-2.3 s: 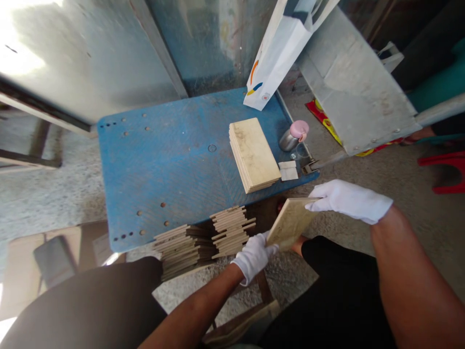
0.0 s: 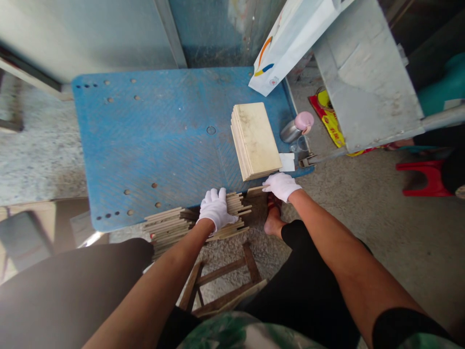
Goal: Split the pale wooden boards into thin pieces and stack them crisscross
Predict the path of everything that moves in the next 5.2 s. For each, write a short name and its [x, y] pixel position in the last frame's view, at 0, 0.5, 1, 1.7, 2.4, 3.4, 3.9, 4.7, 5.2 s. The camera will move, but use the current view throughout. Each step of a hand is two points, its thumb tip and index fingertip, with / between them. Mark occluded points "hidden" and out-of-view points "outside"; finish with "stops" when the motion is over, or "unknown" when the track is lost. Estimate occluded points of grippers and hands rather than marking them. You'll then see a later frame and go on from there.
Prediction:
pale wooden board: [259, 138] [259, 138] [259, 138] [259, 138] [258, 137] [266, 162] [273, 161] [283, 199] [286, 220]
left hand: [237, 220]/[223, 189] [236, 221]/[223, 190] [235, 221]/[221, 190] [235, 221]/[222, 191] [275, 188]/[249, 168] [278, 203]/[262, 185] [285, 181]/[277, 181] [287, 232]/[282, 226] [275, 249]/[276, 244]
right hand: [263, 190]/[264, 187] [272, 184]/[277, 178] [272, 162]/[275, 167] [271, 163]/[274, 167] [273, 163]/[274, 168] [282, 166]/[288, 180] unknown

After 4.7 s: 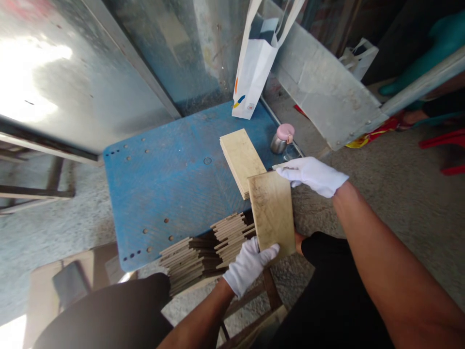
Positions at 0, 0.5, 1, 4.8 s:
pale wooden board: [272, 213] [282, 234] [281, 223] hidden
pale wooden board: [244, 158] [244, 158] [244, 158] [249, 178]
left hand: [281, 247]/[281, 241] [282, 267]/[284, 261] [249, 245]/[246, 232] unknown
right hand: [273, 170]/[273, 174] [283, 212]/[287, 210] [289, 221]/[287, 217] [255, 182]/[260, 196]

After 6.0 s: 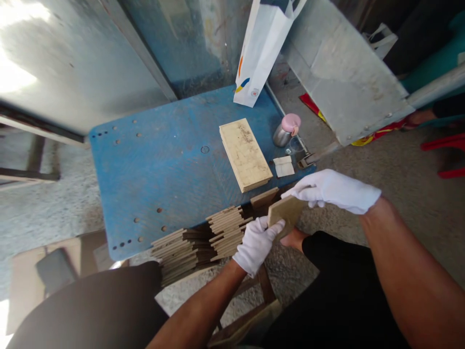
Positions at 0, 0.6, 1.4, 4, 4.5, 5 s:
pale wooden board: [286, 213] [265, 213] [262, 211] [257, 207] stops
left hand: [286, 223]/[288, 221] [254, 228]/[250, 212] [245, 234]/[224, 206] [247, 238]/[225, 206] [247, 238]/[225, 205] unknown
right hand: [292, 197]/[286, 195] [272, 212]/[271, 210] [266, 205]/[266, 202] [276, 211]/[285, 211] [277, 210]/[267, 191] [275, 208]/[270, 188]

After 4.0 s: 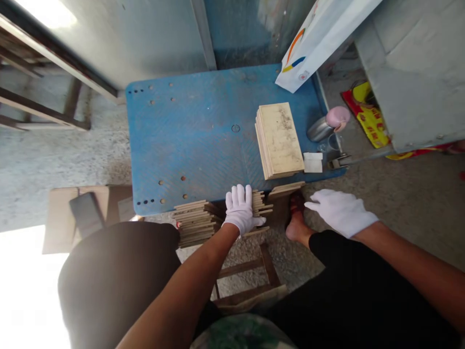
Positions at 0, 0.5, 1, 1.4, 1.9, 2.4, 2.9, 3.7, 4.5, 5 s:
pale wooden board: [281, 138] [281, 138] [281, 138] [281, 138] [281, 138] [281, 138] [279, 136] [293, 170] [292, 196] [305, 227]
right hand: [305, 203]/[313, 204] [301, 202]/[295, 182] [299, 201]/[297, 180] [301, 198]/[301, 179] [312, 170]/[320, 160] [279, 164]/[308, 143] [266, 162]/[300, 138] [290, 206]/[318, 178] unknown

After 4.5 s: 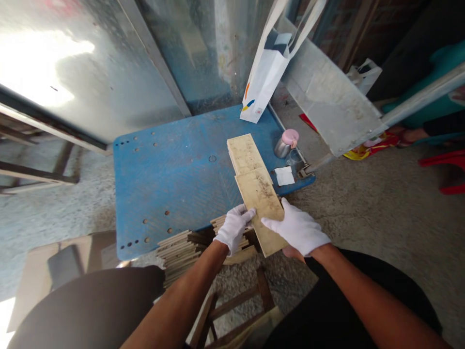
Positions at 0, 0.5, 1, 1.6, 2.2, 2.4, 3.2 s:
pale wooden board: [262, 210] [276, 238] [278, 245] [265, 224] [264, 224] [263, 218] [262, 214]
left hand: [260, 210]/[259, 207] [267, 250]/[270, 243] [265, 260]/[270, 254] [247, 237]/[231, 212] stops

